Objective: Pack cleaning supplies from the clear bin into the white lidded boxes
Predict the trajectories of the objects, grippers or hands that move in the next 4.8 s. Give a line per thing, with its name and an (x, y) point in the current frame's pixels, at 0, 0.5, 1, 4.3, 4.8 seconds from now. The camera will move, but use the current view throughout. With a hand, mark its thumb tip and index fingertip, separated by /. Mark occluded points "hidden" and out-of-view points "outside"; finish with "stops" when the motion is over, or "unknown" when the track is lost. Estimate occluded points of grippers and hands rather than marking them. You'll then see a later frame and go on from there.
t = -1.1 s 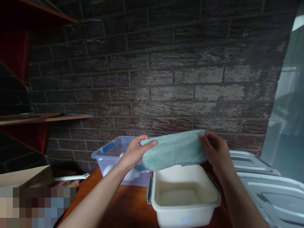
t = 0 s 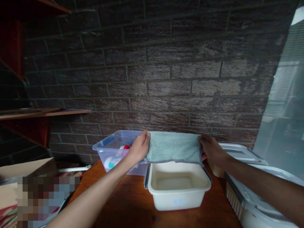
green cleaning cloth: (174, 148) (178, 165) (179, 175) (180, 190) (179, 190)
left hand: (151, 134)/(151, 139) (163, 151)/(163, 149) (163, 162)/(168, 158) (170, 189)/(172, 188) (172, 188)/(172, 188)
right hand: (198, 138)/(195, 141) (195, 149)/(198, 153) (188, 156)/(191, 160) (186, 199)/(180, 189) unknown

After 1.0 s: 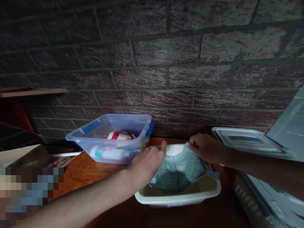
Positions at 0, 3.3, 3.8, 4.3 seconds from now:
green cleaning cloth: (177, 172) (177, 183) stops
left hand: (156, 155)/(163, 148) (166, 181)/(169, 180) (168, 181)/(169, 179) (167, 175)/(167, 177)
right hand: (190, 147)/(193, 152) (184, 194)/(178, 181) unknown

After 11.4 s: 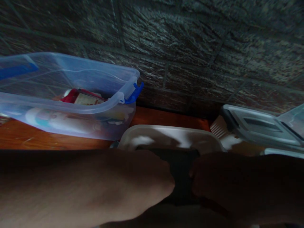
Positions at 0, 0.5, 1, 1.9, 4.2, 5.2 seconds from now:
red roll of trash bags with white label: (83, 99) (83, 99) hidden hidden (91, 93) (83, 56)

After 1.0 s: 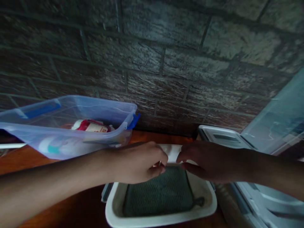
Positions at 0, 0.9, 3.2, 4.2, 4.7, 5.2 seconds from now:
red roll of trash bags with white label: hidden hidden (96, 122) (98, 98) (130, 100) (152, 109)
left hand: (161, 169)/(161, 177) (159, 169)/(158, 149) (97, 122)/(97, 117) (92, 97)/(93, 91) (124, 88)/(135, 86) (142, 86)/(155, 87)
right hand: (185, 165)/(179, 168) (177, 173)/(174, 152) (110, 119)/(112, 112) (118, 115)/(120, 109) (142, 74)/(134, 87) (167, 87)/(166, 75)

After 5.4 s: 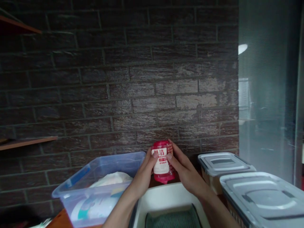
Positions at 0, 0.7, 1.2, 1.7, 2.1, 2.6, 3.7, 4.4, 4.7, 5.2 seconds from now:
red roll of trash bags with white label: (162, 161) (161, 158) (162, 159) (163, 159) (163, 158) (162, 159) (162, 159) (161, 157) (161, 154) (160, 149)
left hand: (156, 153)/(159, 145) (156, 152)/(157, 145) (159, 152)/(160, 146) (159, 154)/(160, 143) (159, 154)/(159, 141) (156, 154)/(158, 142) (155, 152)/(158, 143) (162, 157)/(157, 141) (162, 158)/(155, 139) (161, 158)/(153, 138)
right hand: (170, 155)/(168, 140) (166, 149)/(164, 145) (167, 149)/(163, 142) (168, 149)/(164, 140) (168, 149)/(164, 137) (167, 149)/(163, 140) (168, 148)/(163, 139) (168, 149)/(163, 138) (168, 151)/(164, 137) (167, 155)/(165, 136)

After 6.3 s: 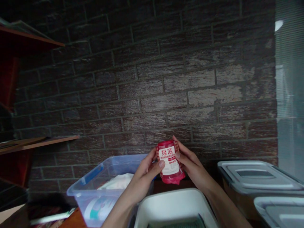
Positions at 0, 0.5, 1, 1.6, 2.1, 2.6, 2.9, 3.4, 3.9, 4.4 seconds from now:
left hand: (165, 161)/(168, 146) (164, 163)/(167, 146) (162, 164)/(165, 148) (165, 167)/(162, 145) (165, 165)/(163, 144) (165, 166)/(164, 145) (165, 166)/(164, 146) (165, 166)/(165, 147) (165, 166)/(166, 147) (165, 166)/(164, 146)
right hand: (177, 154)/(173, 139) (177, 163)/(173, 141) (175, 167)/(171, 141) (173, 164)/(173, 139) (177, 154)/(173, 140) stops

